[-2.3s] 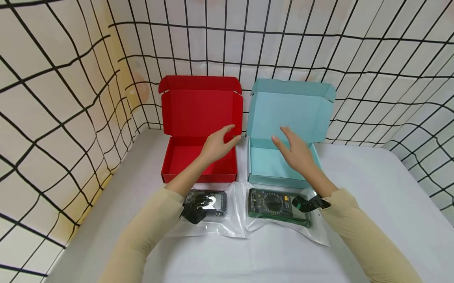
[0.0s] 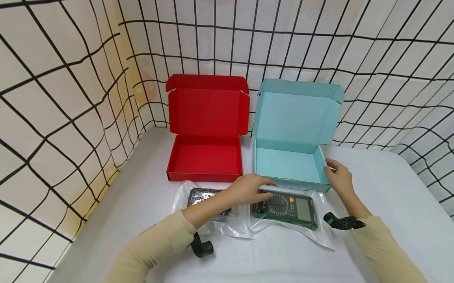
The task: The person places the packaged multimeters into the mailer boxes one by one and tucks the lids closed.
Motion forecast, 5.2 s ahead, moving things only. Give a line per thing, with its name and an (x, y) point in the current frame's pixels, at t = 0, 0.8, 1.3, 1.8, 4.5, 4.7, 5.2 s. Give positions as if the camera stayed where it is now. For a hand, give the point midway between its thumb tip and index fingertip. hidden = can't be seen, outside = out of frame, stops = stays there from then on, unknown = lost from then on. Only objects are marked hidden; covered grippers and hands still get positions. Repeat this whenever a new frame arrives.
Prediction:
bagged green multimeter: (284, 208) (284, 208) (284, 208) (284, 208) (289, 188) (289, 186) (287, 171)
left hand: (277, 191) (284, 207) (285, 208) (282, 208) (282, 187) (282, 186) (282, 172)

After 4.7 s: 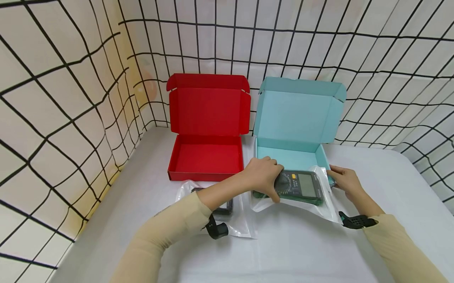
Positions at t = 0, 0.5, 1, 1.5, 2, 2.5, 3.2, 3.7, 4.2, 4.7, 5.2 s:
bagged green multimeter: (290, 186) (288, 171) (288, 162) (288, 156) (287, 158) stops
left hand: (284, 185) (284, 172) (284, 163) (285, 157) (286, 159) (287, 158) (285, 158) (279, 132) (268, 118) stops
right hand: (330, 167) (329, 167) (329, 167) (329, 166) (329, 166) (329, 166) (329, 166) (331, 158) (345, 127) (345, 122) (345, 126)

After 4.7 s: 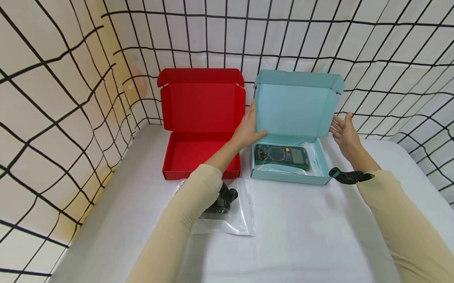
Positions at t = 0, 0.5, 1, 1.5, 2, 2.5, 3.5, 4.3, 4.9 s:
light blue mailer box: (292, 137) (292, 137) (294, 137) (294, 139) (295, 141) (295, 144) (295, 154) (293, 159) (291, 162)
left hand: (264, 115) (265, 115) (260, 112) (258, 119) (259, 124) (259, 127) (263, 137) (260, 155) (257, 162)
right hand: (342, 115) (341, 118) (343, 120) (343, 128) (342, 133) (340, 138) (348, 146) (335, 164) (331, 167)

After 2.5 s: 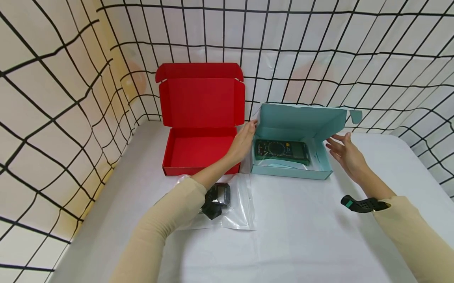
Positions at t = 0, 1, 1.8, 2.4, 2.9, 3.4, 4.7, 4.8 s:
light blue mailer box: (295, 139) (295, 149) (293, 154) (291, 157) stops
left hand: (259, 123) (262, 133) (260, 151) (257, 158) (259, 167) (261, 169) (257, 149) (256, 147)
right hand: (340, 133) (348, 140) (335, 159) (332, 162) (337, 172) (337, 175) (325, 164) (325, 165)

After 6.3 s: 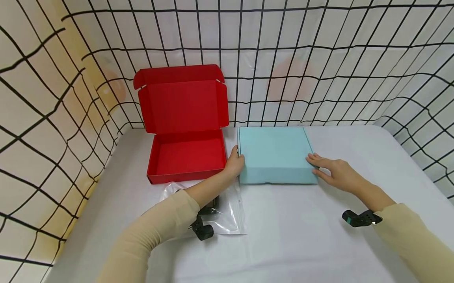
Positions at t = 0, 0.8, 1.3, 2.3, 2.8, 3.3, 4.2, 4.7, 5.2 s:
left hand: (243, 149) (244, 149) (244, 149) (243, 150) (257, 148) (248, 163) stops
right hand: (312, 165) (313, 167) (312, 168) (311, 151) stops

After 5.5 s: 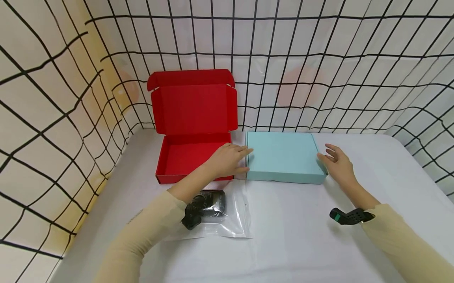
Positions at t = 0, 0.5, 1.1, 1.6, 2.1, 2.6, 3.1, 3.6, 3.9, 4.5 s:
bagged black multimeter: (208, 204) (208, 204) (208, 204) (208, 204) (208, 204) (207, 201) (207, 202) (207, 203) (202, 199) (187, 178)
left hand: (254, 161) (244, 157) (213, 161) (199, 165) (207, 192) (208, 203) (208, 204) (208, 203) (203, 200) (186, 181)
right hand: (324, 148) (314, 142) (257, 143) (233, 145) (232, 153) stops

